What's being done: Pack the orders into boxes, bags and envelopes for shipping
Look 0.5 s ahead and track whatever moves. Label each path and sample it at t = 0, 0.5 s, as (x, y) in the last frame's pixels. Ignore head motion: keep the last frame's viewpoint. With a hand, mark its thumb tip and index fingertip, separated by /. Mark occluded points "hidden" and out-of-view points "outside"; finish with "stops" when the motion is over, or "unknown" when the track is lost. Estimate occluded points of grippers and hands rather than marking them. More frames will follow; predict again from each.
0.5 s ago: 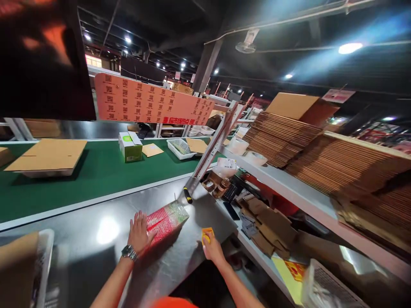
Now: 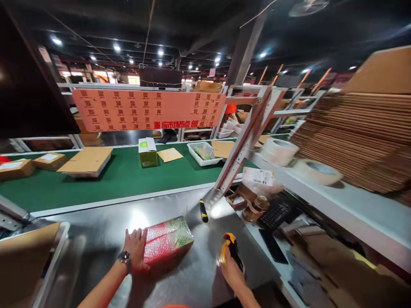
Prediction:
left hand: (149, 266)/(148, 229) (184, 259)/(176, 218)

